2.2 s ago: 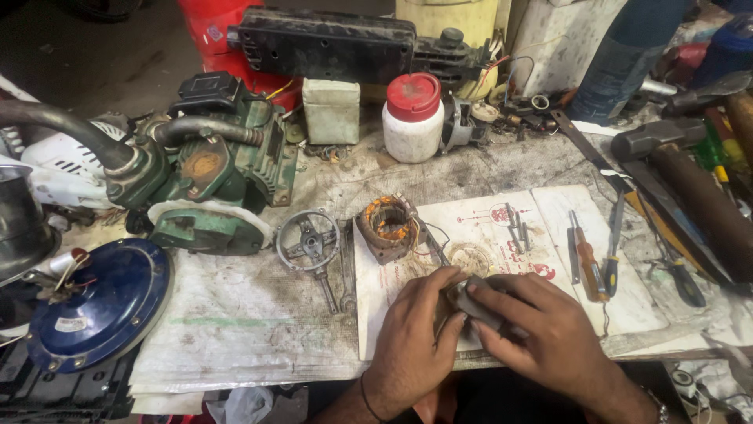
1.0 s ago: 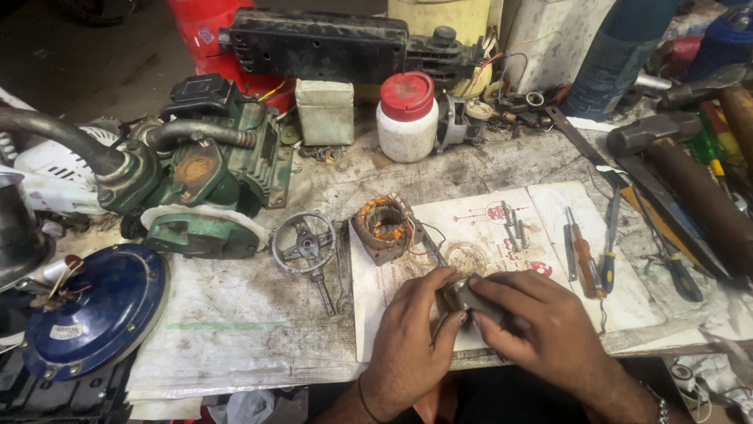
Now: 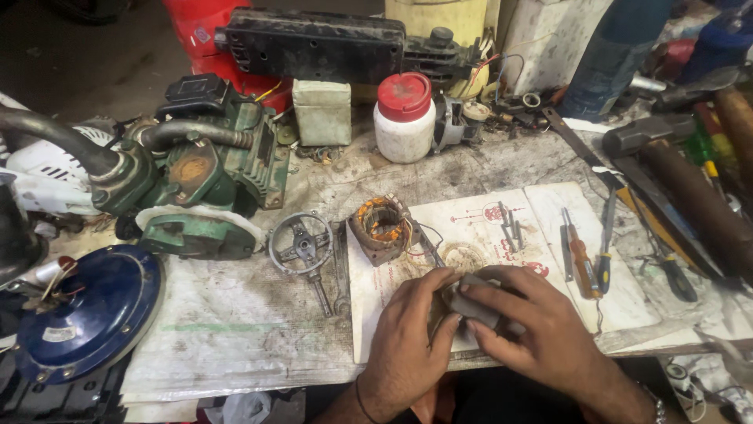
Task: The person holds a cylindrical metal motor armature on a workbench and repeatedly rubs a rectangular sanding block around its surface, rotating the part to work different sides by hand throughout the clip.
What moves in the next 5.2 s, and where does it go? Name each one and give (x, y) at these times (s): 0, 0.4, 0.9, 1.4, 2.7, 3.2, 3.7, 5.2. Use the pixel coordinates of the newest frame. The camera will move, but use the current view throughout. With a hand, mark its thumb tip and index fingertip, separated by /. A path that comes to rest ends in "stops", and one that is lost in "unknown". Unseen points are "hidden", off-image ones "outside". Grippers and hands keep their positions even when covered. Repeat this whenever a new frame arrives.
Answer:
gray sanding block: (474, 305) (481, 299) (485, 299) (481, 295) (483, 292) (478, 301) (475, 302) (493, 307)
right hand: (477, 332)/(468, 285) (479, 321)/(480, 285) (483, 319)/(489, 289) (482, 319)/(486, 286) (481, 315)/(482, 280) (478, 320)/(480, 285) (479, 325)/(476, 287) (489, 331)/(489, 296)

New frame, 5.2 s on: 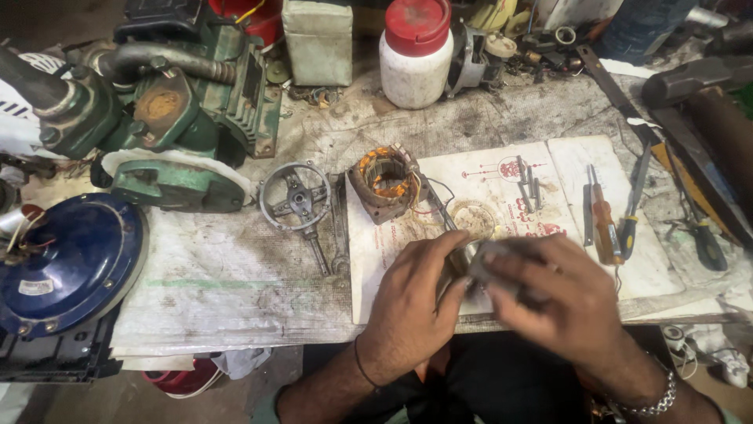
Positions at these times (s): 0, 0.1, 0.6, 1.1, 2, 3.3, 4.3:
gray sanding block: (498, 267) (513, 261) (503, 259) (501, 257) (508, 268) (501, 280) (508, 281)
right hand: (491, 292)/(494, 257) (498, 275)/(503, 244) (492, 272)/(496, 246) (491, 274)/(487, 242) (498, 284)/(499, 249) (493, 303)/(493, 263) (499, 299)/(499, 258)

